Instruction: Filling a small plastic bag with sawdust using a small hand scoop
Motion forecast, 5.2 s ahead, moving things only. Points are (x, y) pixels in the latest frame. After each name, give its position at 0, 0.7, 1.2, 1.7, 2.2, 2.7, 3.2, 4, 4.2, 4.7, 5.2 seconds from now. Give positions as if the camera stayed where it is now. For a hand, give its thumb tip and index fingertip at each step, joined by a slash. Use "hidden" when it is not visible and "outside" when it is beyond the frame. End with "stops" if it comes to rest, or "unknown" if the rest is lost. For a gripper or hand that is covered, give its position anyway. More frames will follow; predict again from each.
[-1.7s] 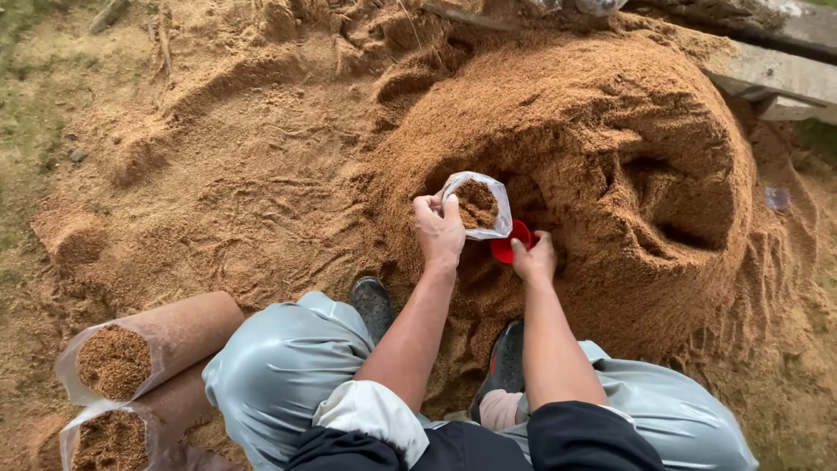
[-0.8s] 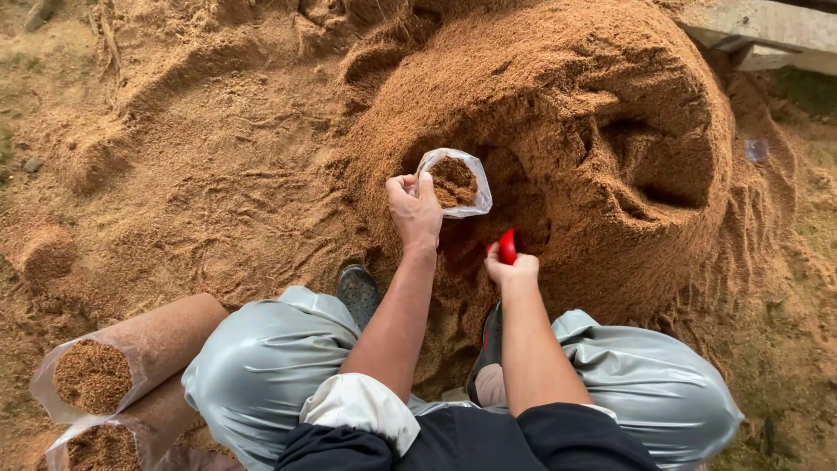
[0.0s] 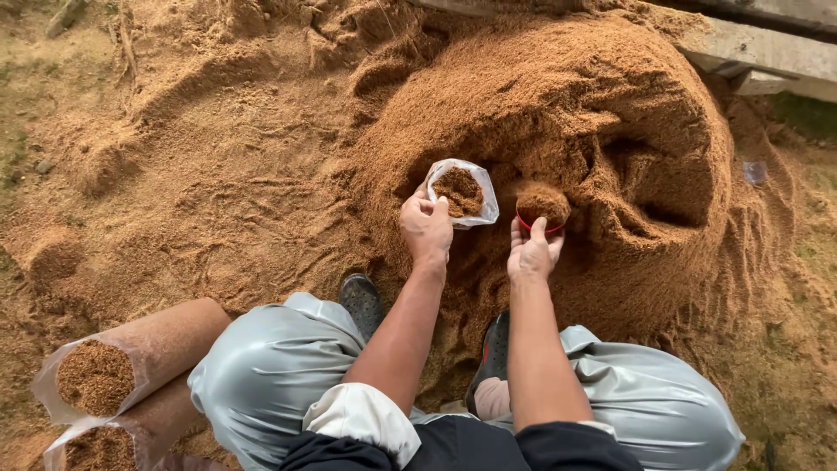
clear plastic bag of sawdust: (462, 194) (456, 190) (461, 194) (459, 199) (457, 191) (457, 197) (459, 202) (445, 215) (425, 184) (358, 141) (394, 115)
red plastic scoop: (541, 215) (505, 184) (499, 232) stops
left hand: (444, 202)/(440, 207) (441, 200)/(439, 207) (447, 206)/(435, 217) (438, 202)/(435, 213) (437, 206)/(438, 214) (433, 207)/(430, 218) (439, 217)/(435, 224) (408, 207)/(410, 213) (381, 181)/(384, 189) (310, 161)/(311, 173) (346, 132)/(344, 141)
right hand: (544, 218)/(560, 223) (488, 199)/(521, 183) (507, 228)/(534, 200) (478, 226)/(481, 229) (444, 233)/(445, 216) (445, 246)/(443, 218) (463, 264)/(450, 233) (448, 193)/(462, 200) (474, 144)/(477, 154) (427, 176)/(431, 166) (449, 186)/(457, 185)

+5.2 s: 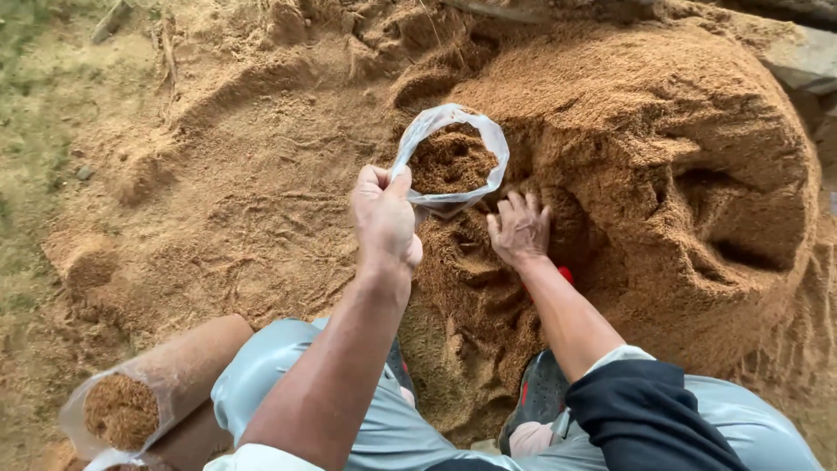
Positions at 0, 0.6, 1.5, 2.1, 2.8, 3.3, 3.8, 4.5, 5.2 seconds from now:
clear plastic bag of sawdust: (451, 160) (456, 145) (492, 164) (497, 211) (498, 226) (497, 222) (497, 217) (494, 217) (502, 227)
red plastic scoop: (564, 275) (564, 275) (564, 275) (564, 275) (564, 275) (564, 275) (564, 275) (564, 275) (561, 308)
left hand: (397, 175)/(396, 186) (409, 151)/(404, 164) (440, 165)/(439, 174) (454, 203)/(456, 213) (466, 199)/(460, 205) (481, 193)/(464, 205) (471, 208)/(462, 210) (472, 196)/(462, 209) (470, 188)/(470, 191)
right hand: (492, 217)/(500, 215) (472, 210)/(476, 200) (456, 263)/(483, 223) (522, 248)/(516, 236) (537, 217)/(541, 221) (518, 202)/(538, 187) (528, 182)/(530, 187) (491, 220)/(487, 219) (547, 234)/(545, 225)

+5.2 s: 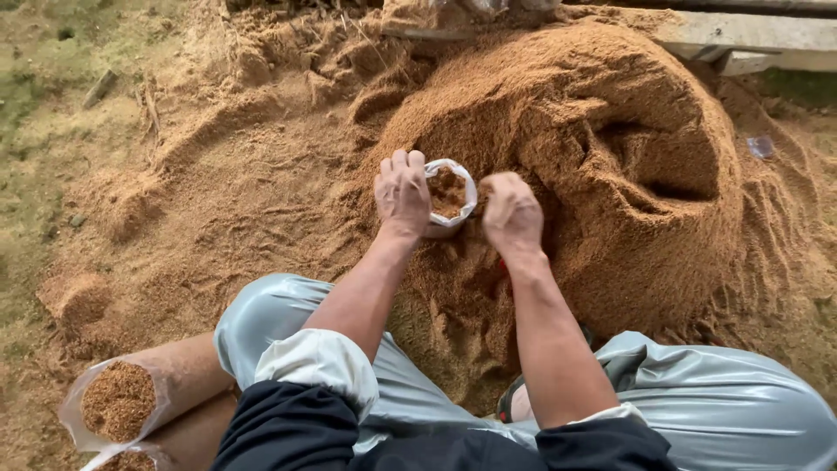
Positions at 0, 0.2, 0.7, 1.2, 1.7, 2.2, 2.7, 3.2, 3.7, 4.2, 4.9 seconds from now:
red plastic scoop: (519, 268) (520, 274) (514, 264) (505, 255) (520, 237) (503, 183) (506, 172) (519, 205) stops
left hand: (414, 168)/(415, 170) (418, 178)/(412, 176) (441, 169)/(424, 155) (432, 203)/(432, 202) (440, 213)/(442, 198) (437, 215)/(436, 179) (438, 216)/(443, 189) (424, 191)/(416, 189) (427, 191)/(430, 200) stops
right hand: (486, 197)/(484, 191) (514, 257)/(534, 241) (511, 263)/(532, 256) (533, 235)/(516, 265) (542, 243)/(530, 252) (520, 181)/(533, 180) (496, 189)/(524, 169) (495, 219)/(536, 178) (447, 249)/(441, 195) (461, 240)/(444, 208) (464, 212)/(464, 222)

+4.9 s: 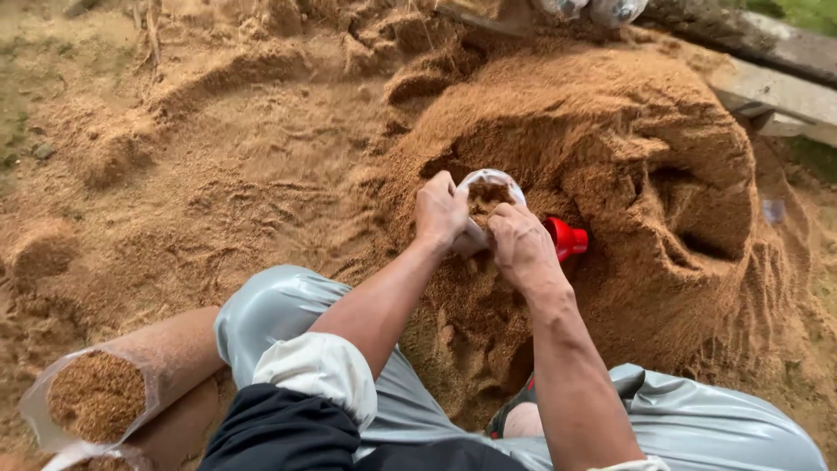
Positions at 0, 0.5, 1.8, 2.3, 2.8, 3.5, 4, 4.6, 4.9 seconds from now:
clear plastic bag of sawdust: (488, 207) (490, 206) (485, 226) (488, 225) (498, 216) (489, 221) (485, 218) stops
left hand: (459, 197)/(455, 205) (463, 199)/(463, 209) (452, 195)/(457, 197) (470, 212)/(467, 203) (471, 196)/(469, 201) (457, 200)/(455, 202) (464, 209)/(448, 201) (450, 212)/(448, 206) (451, 216)/(450, 209)
right hand: (495, 230)/(492, 240) (473, 269)/(474, 212) (500, 258)/(500, 252) (523, 207)/(524, 210) (464, 274)/(474, 212) (468, 274)/(471, 222) (482, 274)/(484, 241) (539, 229)/(562, 210) (544, 247)/(569, 233)

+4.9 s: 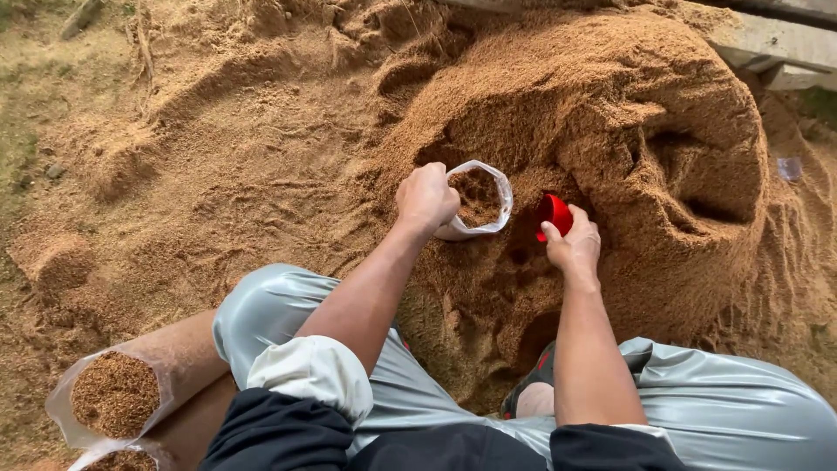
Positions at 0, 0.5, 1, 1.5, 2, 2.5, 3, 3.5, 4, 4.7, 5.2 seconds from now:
clear plastic bag of sawdust: (476, 199) (477, 200) (478, 201) (475, 197) (478, 200) (470, 199) (459, 202) stops
red plastic scoop: (555, 217) (509, 256) (529, 228) (533, 185) (537, 186) (534, 233) stops
left hand: (444, 200)/(444, 194) (447, 201)/(445, 198) (445, 195)/(448, 192) (448, 182)/(462, 192) (444, 185)/(454, 180) (441, 196)/(439, 201) (433, 198)/(431, 205) (426, 192)/(427, 201) (426, 196)/(425, 201) (422, 199)/(429, 202) (415, 195)/(420, 202)
right hand: (544, 226)/(569, 211) (535, 235)/(521, 258) (556, 230)/(540, 238) (554, 191)/(564, 189) (518, 200)/(564, 186) (505, 227)/(538, 180) (478, 254)/(460, 203) (487, 217)/(492, 221) (463, 263)/(444, 210) (462, 257)/(446, 207) (481, 217)/(482, 222)

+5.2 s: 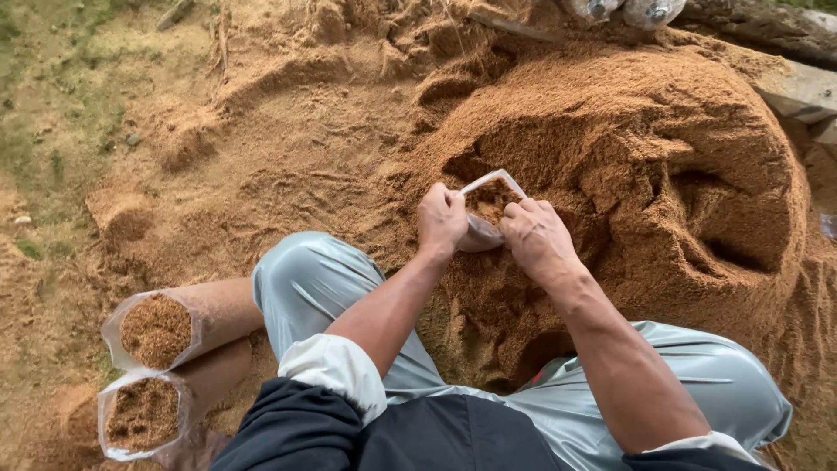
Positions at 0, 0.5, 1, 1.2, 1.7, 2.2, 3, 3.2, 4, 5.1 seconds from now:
left hand: (453, 199)/(456, 205) (461, 199)/(460, 206) (461, 200)/(466, 206) (468, 205)/(470, 213) (472, 215)/(460, 220) (464, 201)/(466, 205) (468, 217)/(464, 222) (462, 204)/(464, 210) (477, 215)/(474, 207) (476, 193)/(467, 180)
right hand: (512, 227)/(513, 233) (494, 264)/(479, 216) (499, 251)/(495, 216) (493, 267)/(486, 206) (522, 229)/(515, 220) (491, 251)/(480, 239) (514, 225)/(513, 230) (498, 236)/(502, 239) (515, 227)/(520, 235) (526, 208)/(530, 181)

